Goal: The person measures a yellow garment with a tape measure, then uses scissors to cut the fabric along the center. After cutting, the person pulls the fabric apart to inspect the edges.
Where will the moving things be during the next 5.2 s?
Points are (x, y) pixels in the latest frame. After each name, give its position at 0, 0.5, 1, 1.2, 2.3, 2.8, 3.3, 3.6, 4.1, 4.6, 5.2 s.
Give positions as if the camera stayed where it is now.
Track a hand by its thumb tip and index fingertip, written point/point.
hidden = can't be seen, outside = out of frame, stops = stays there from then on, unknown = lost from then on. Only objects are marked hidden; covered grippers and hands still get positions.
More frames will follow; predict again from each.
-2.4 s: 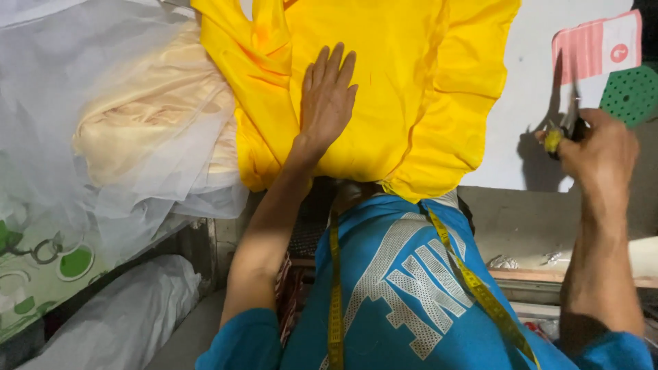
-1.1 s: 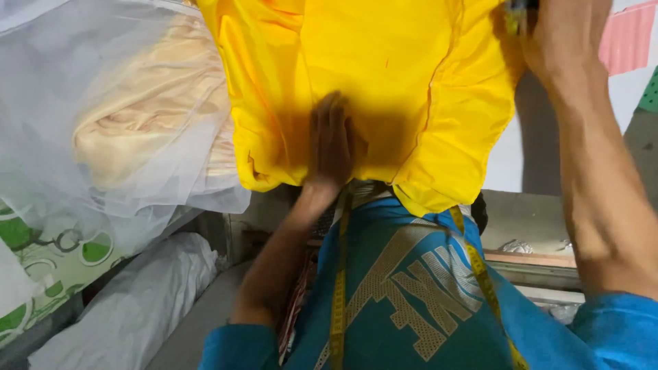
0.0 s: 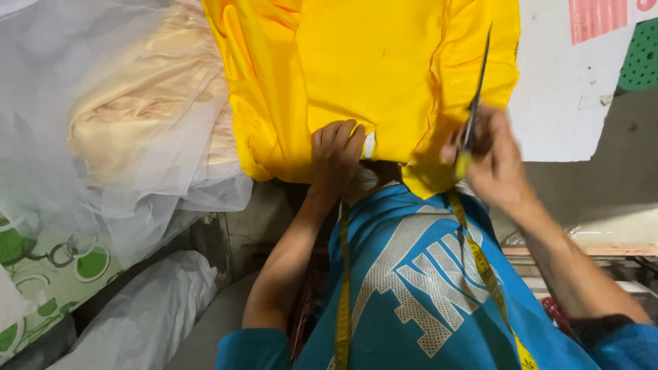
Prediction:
black scissors with yellow-wrapped handles: (473, 111) (383, 177) (380, 147) (382, 143) (389, 114) (392, 99) (392, 77) (393, 55) (391, 23) outside outside
yellow ruffled garment: (368, 87) (365, 87) (367, 83) (368, 77) (370, 68) (372, 56) (374, 45) (374, 31) (374, 30) stops
left hand: (367, 139)/(363, 125) (362, 136)/(363, 132) (368, 136)/(365, 136) (371, 136)/(367, 134) (370, 140)/(363, 147) (365, 143)/(361, 149) (364, 144)/(359, 150) (362, 145)/(358, 152) (360, 148)/(359, 152) (361, 147)/(364, 147) (365, 143)/(364, 140)
right hand: (435, 155)/(461, 120) (385, 195)/(376, 190) (367, 170)/(365, 162) (371, 167)/(369, 161) (385, 140)/(380, 128) (380, 122)/(380, 113) (379, 100)/(381, 93) (383, 72)/(381, 73) (381, 38)/(378, 45) (376, 9)/(378, 21) (371, 2)/(376, 9)

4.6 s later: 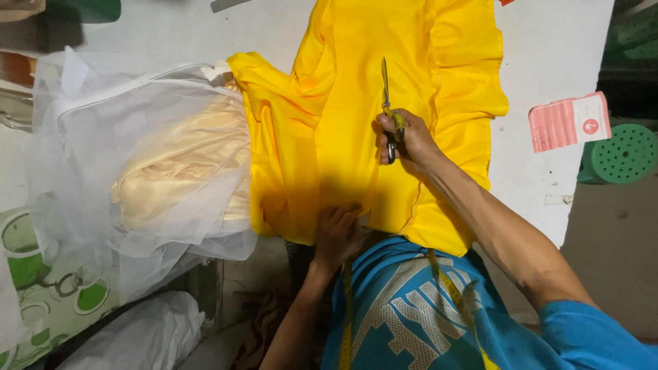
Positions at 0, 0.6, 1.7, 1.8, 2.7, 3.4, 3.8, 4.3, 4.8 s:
black scissors with yellow-wrapped handles: (388, 108) (389, 99) (391, 100) (396, 128) (392, 102) (388, 68) (388, 44) (386, 23) (425, 7)
yellow ruffled garment: (374, 127) (374, 125) (377, 114) (378, 124) (378, 124) (376, 116) stops
left hand: (358, 219)/(360, 219) (361, 216)/(360, 213) (388, 157)/(374, 124) (388, 179)/(373, 146) (371, 92)/(361, 61) (370, 94)/(358, 59) (368, 89)/(356, 58) stops
right hand: (376, 117)/(378, 123) (373, 111)/(377, 114) (381, 111)/(384, 113) (387, 142)/(388, 138) (382, 115)/(382, 117) (376, 84)/(381, 86) (376, 58)/(382, 65) (376, 39)/(378, 43) (409, 37)/(416, 17)

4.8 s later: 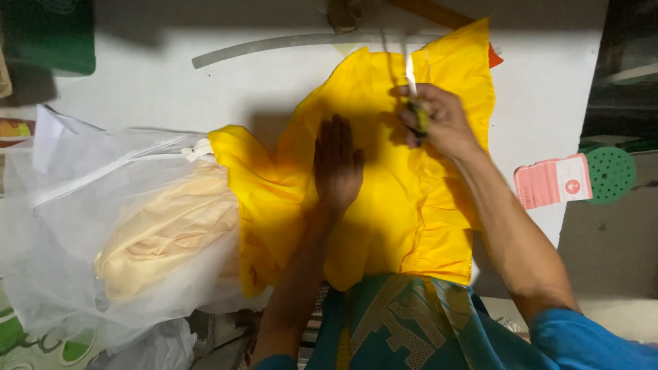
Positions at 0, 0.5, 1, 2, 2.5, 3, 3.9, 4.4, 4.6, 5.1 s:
black scissors with yellow-wrapped handles: (412, 90) (535, 106) (547, 139) (612, 320) stops
yellow ruffled garment: (366, 175) (369, 174) (393, 214) (397, 292) (402, 252) (391, 273) (374, 294) (378, 312) (375, 306) (374, 276)
left hand: (359, 150)/(347, 123) (394, 62)/(398, 57) (455, 140)/(462, 140) (473, 239)/(485, 227) (413, 217)/(401, 223) (484, 244)/(481, 220) (394, 253)/(408, 252) (418, 291)/(419, 287) (411, 275)/(410, 278) (428, 265)/(397, 193)
right hand: (397, 116)/(404, 94) (519, 136)/(526, 131) (487, 141)/(481, 104) (489, 261)/(491, 216) (556, 164)/(556, 163) (508, 180)/(507, 190) (461, 248)/(464, 243) (457, 260)/(454, 252) (466, 231)/(460, 228) (484, 223)/(471, 223)

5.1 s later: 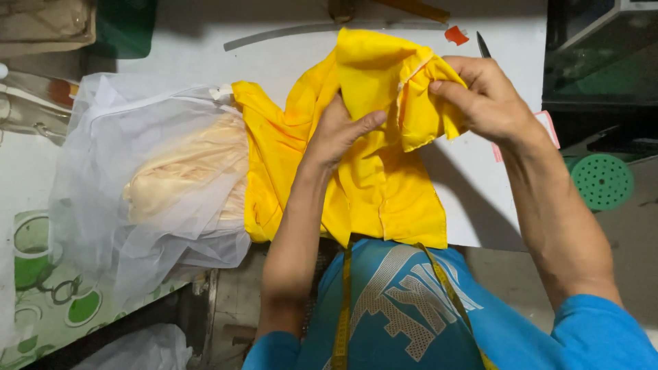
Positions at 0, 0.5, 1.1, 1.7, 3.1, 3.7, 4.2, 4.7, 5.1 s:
yellow ruffled garment: (350, 149) (352, 145) (347, 146) (339, 150) (335, 167) stops
left hand: (386, 114)/(367, 80) (387, 100)/(381, 83) (362, 85)/(355, 75) (344, 108)/(347, 111) (378, 164)/(374, 162) (366, 165)/(370, 162) (358, 166)/(363, 160) (358, 167)/(362, 163) (383, 210)/(364, 204)
right hand: (429, 87)/(421, 93) (465, 62)/(472, 49) (388, 136)/(390, 132) (379, 166)/(381, 158) (383, 185)/(387, 175) (385, 208)/(387, 201) (376, 223)/(374, 219) (406, 190)/(421, 178) (417, 183)/(424, 184)

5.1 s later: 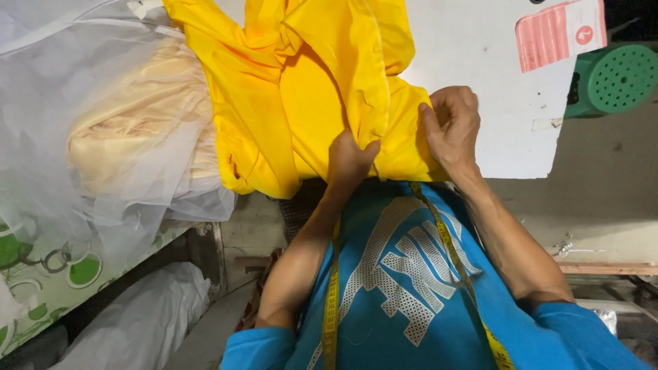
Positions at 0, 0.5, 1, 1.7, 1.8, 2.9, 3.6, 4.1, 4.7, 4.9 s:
yellow ruffled garment: (314, 95) (317, 94) (315, 89) (323, 83) (321, 85) (319, 89) (317, 85) (316, 81) (319, 79) (315, 70)
left hand: (381, 143)/(358, 136) (394, 121)/(386, 114) (397, 122)/(383, 112) (391, 159)/(368, 132) (352, 110)/(325, 99) (369, 91)/(366, 97) (374, 88)/(373, 98) (364, 90)/(363, 98) (335, 35)/(332, 52) (344, 37)/(341, 55)
right hand: (422, 107)/(431, 108) (396, 145)/(403, 145) (402, 138)/(407, 143) (422, 95)/(423, 98) (407, 107)/(408, 110) (404, 100)/(402, 108) (384, 94)/(380, 97) (390, 103)/(390, 108) (394, 62)/(389, 66) (378, 48)/(373, 51)

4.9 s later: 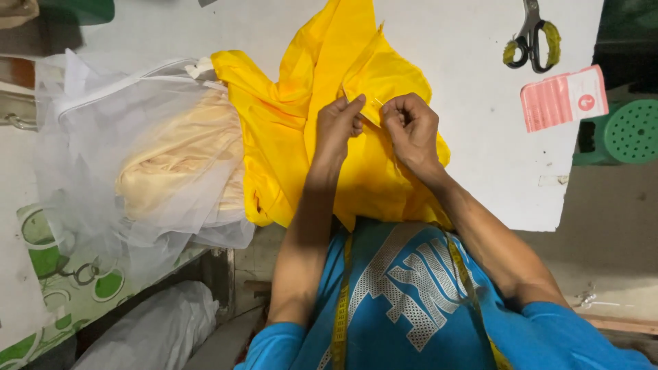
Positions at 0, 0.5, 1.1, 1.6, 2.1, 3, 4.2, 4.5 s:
yellow ruffled garment: (335, 125) (334, 122) (341, 129) (341, 149) (337, 153) (340, 150) stops
left hand: (362, 98)/(360, 112) (374, 97)/(370, 113) (352, 66)/(362, 55) (289, 52)/(297, 38) (386, 197)/(379, 195) (394, 159)/(396, 162) (395, 169)/(390, 167) (398, 171)/(385, 174)
right hand: (391, 112)/(387, 115) (387, 105)/(385, 111) (447, 135)/(443, 134) (446, 115)/(441, 120) (444, 73)/(435, 80) (463, 140)/(454, 144) (426, 173)/(418, 176) (413, 181)/(406, 183)

